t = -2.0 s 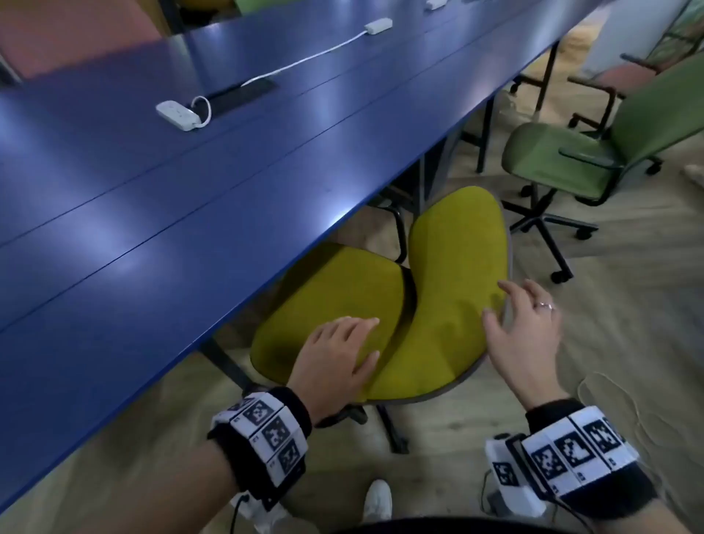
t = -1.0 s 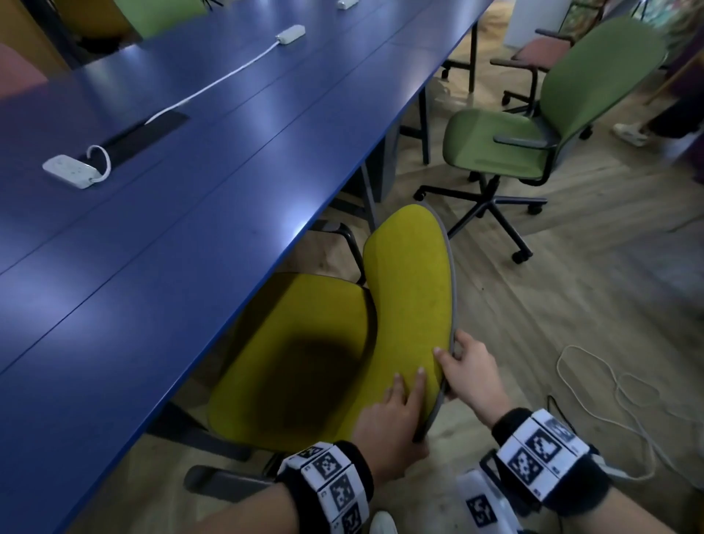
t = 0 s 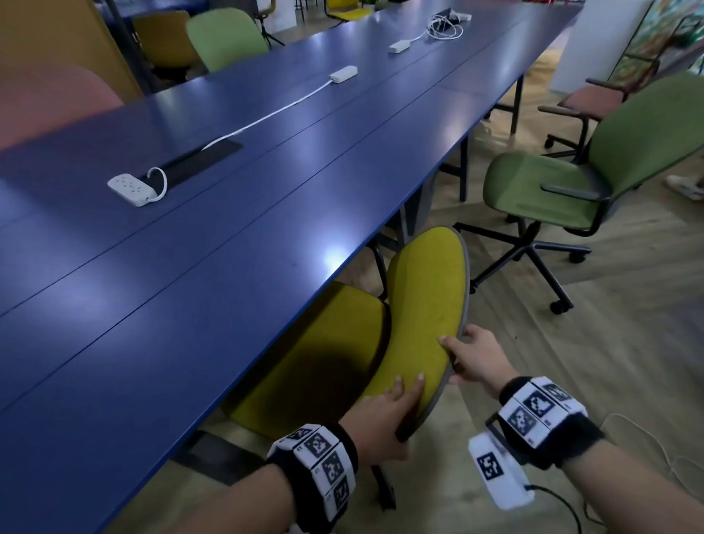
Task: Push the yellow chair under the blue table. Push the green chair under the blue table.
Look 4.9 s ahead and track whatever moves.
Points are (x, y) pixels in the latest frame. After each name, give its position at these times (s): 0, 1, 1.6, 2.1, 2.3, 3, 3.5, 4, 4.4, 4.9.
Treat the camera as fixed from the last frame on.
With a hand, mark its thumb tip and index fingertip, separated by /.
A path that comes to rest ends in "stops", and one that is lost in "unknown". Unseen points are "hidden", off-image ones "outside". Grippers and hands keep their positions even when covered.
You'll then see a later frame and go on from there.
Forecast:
yellow office chair: (383, 341) (399, 271) (400, 274) (397, 267) (399, 254) (380, 260) (400, 220) (400, 220) hidden hidden
left hand: (406, 450)/(424, 374) (396, 340)/(403, 293) (391, 339)/(402, 296) (401, 319)/(404, 274) (403, 304)/(403, 262) (379, 291)/(375, 253) (470, 225)/(470, 205) (580, 196)/(582, 183) (633, 159)/(637, 152) outside
right hand: (439, 336)/(448, 338) (418, 273)/(431, 261) (415, 277)/(429, 268) (406, 272)/(422, 262) (400, 269)/(417, 258) (378, 255)/(391, 260) (475, 219)/(484, 234) (610, 194)/(610, 204) (663, 161)/(660, 168) outside

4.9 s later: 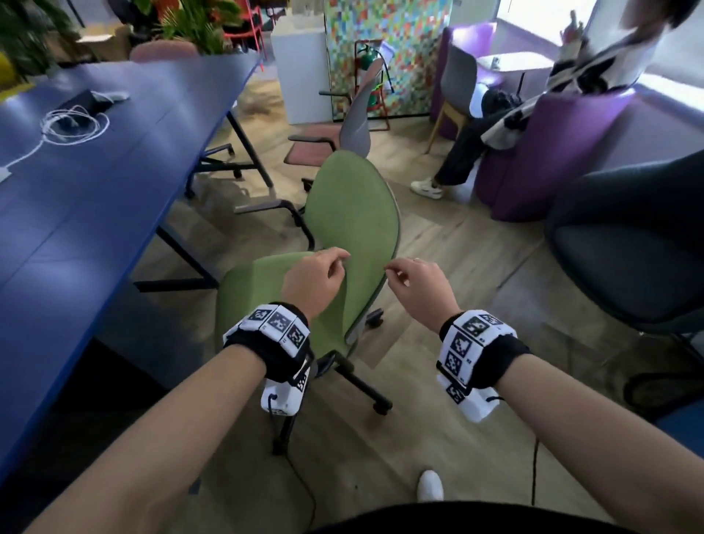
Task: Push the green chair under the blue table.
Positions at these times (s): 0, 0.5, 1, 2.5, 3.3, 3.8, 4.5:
green office chair: (324, 275) (321, 285) (320, 285) (233, 266) (234, 254) (245, 239) (282, 179)
left hand: (340, 262)/(348, 255) (399, 258)/(377, 222) (381, 269)/(375, 225) (260, 253)/(253, 218) (260, 255)/(253, 221) (287, 219)/(276, 194) (366, 148)/(367, 138)
right hand: (389, 272)/(383, 270) (424, 225)/(392, 211) (379, 207)/(357, 208) (271, 219)/(251, 222) (275, 231)/(255, 218) (309, 209)/(288, 193) (389, 142)/(380, 137)

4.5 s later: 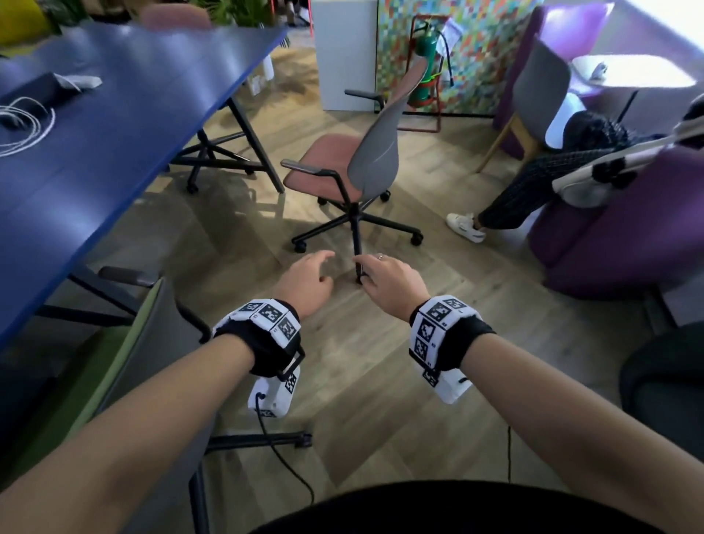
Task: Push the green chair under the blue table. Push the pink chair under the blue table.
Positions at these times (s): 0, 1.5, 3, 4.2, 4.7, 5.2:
pink office chair: (354, 165) (371, 145) (370, 144) (287, 155) (253, 165) (239, 174)
left hand: (324, 278)/(332, 253) (402, 108)/(399, 96) (404, 109)/(398, 95) (308, 115)/(305, 92) (266, 124)/(261, 101) (241, 131)/(238, 107)
right hand: (364, 276)/(355, 256) (431, 94)/(424, 87) (415, 88)/(401, 86) (316, 93)/(301, 94) (275, 103)/(260, 104) (253, 109)/(239, 110)

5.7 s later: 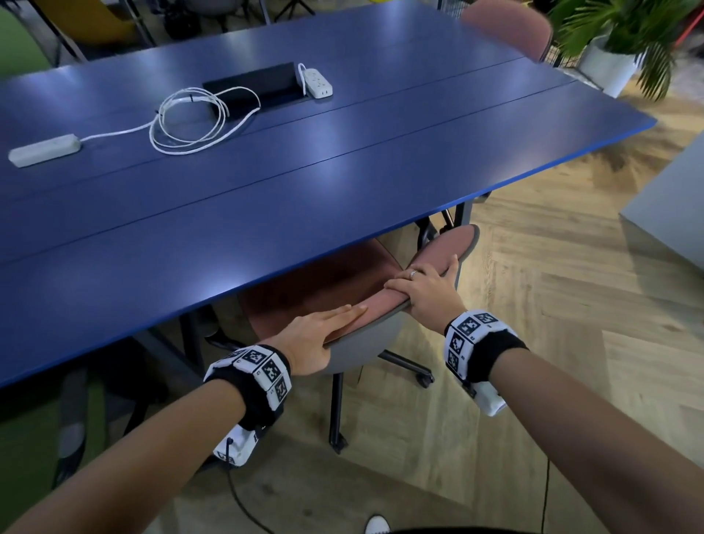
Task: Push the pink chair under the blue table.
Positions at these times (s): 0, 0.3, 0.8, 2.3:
pink office chair: (363, 303) (351, 289) (334, 280) (341, 290)
left hand: (326, 345)/(365, 299) (338, 321)/(359, 284) (307, 287)/(324, 263) (315, 301)/(317, 268)
right hand: (404, 298)/(385, 281) (402, 295)/(392, 272) (368, 274)/(371, 269) (385, 297)/(376, 269)

